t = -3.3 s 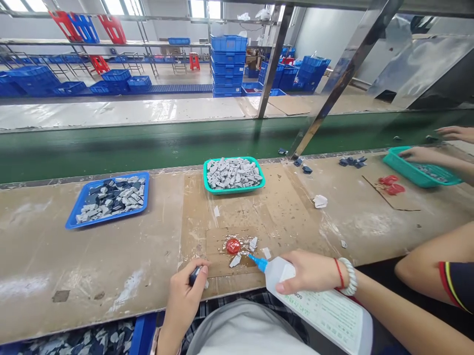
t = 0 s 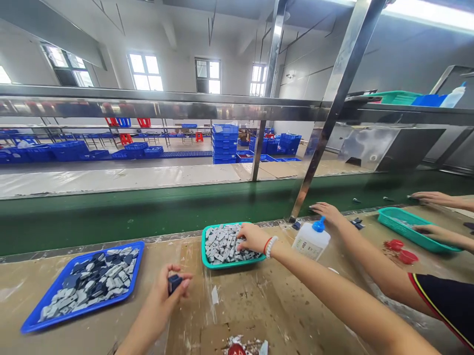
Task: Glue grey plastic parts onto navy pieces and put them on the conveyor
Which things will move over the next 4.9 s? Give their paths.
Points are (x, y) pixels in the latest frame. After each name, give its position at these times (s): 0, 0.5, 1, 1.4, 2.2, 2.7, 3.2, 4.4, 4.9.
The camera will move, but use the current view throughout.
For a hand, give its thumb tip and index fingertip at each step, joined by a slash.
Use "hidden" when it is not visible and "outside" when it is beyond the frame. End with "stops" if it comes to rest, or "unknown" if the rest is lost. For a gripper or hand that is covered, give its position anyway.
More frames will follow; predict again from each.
navy plastic piece: (175, 284) outside outside outside outside outside outside hidden hidden
small grey plastic part: hidden (273, 304) outside outside outside outside outside hidden hidden
left hand: (189, 278)/(184, 271) outside outside outside outside outside outside unknown
right hand: (236, 238)/(240, 237) (275, 301)/(275, 299) outside outside outside outside outside (260, 251)/(260, 250) (288, 307)/(279, 298)

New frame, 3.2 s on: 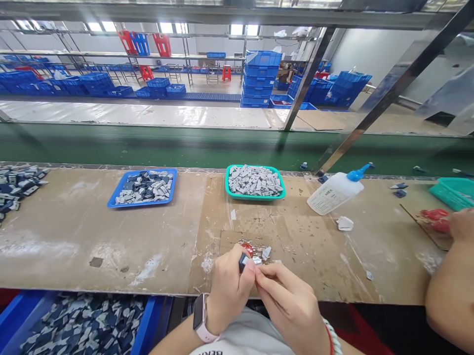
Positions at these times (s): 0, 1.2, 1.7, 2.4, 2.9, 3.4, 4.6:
navy plastic piece: hidden (284, 158) (284, 158) (274, 147) (205, 216) (246, 252) (99, 300)
small grey plastic part: hidden hidden (285, 219) (290, 244) (270, 256) (278, 245) (102, 295)
right hand: (266, 280)/(249, 283) (276, 182)/(275, 183) (291, 222)/(285, 215) (302, 253)/(292, 249) (284, 265)/(273, 264) (284, 249)/(276, 244) (270, 193)/(267, 189)

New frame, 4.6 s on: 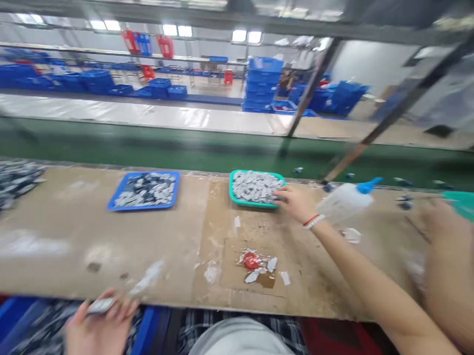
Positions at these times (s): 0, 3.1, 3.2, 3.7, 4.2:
navy plastic piece: hidden hidden (210, 196) (235, 257) (261, 261)
small grey plastic part: hidden (283, 263) (278, 266) (281, 260) (268, 259)
right hand: (278, 200)/(275, 195) (293, 270)/(282, 266) (288, 273)/(276, 268) (289, 263)/(282, 261) (282, 268)/(270, 264)

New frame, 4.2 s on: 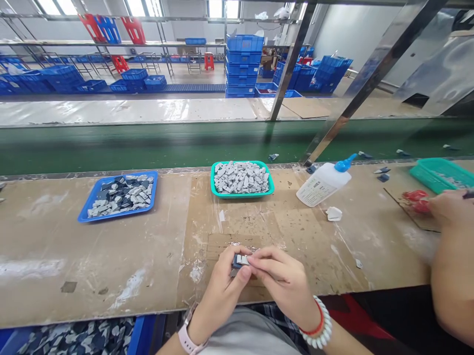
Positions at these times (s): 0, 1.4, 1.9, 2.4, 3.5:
navy plastic piece: (273, 157) (273, 157) hidden hidden (193, 252)
small grey plastic part: hidden hidden (265, 168) (281, 257) (257, 238)
right hand: (257, 267)/(244, 265) (258, 173)/(262, 170) (264, 171)/(264, 172) (286, 259)/(282, 258) (266, 245)/(257, 243)

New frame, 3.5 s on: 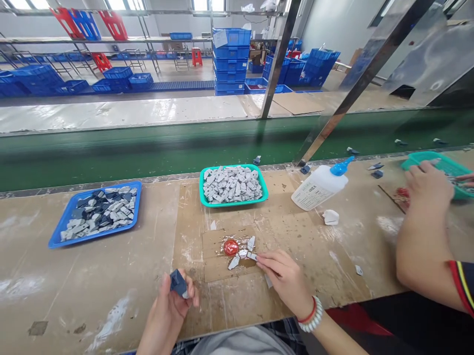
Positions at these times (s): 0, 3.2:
navy plastic piece: (257, 160) (185, 152)
left hand: (168, 273)/(184, 278) (191, 159)/(185, 155)
right hand: (262, 264)/(252, 262) (259, 256)/(247, 254)

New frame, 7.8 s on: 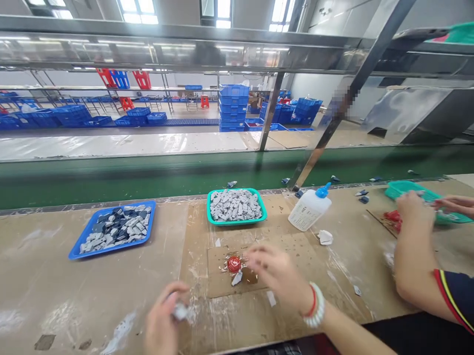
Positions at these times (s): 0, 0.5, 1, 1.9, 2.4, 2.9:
navy plastic piece: (231, 183) (231, 183) (231, 183) (186, 242) (238, 274) (222, 262)
small grey plastic part: hidden hidden (266, 226) (253, 267) (261, 266) (254, 267)
right hand: (254, 259)/(244, 257) (247, 200)/(249, 202) (267, 226)/(260, 224) (261, 272)/(253, 271) (268, 271)/(262, 269) (263, 271)/(256, 271)

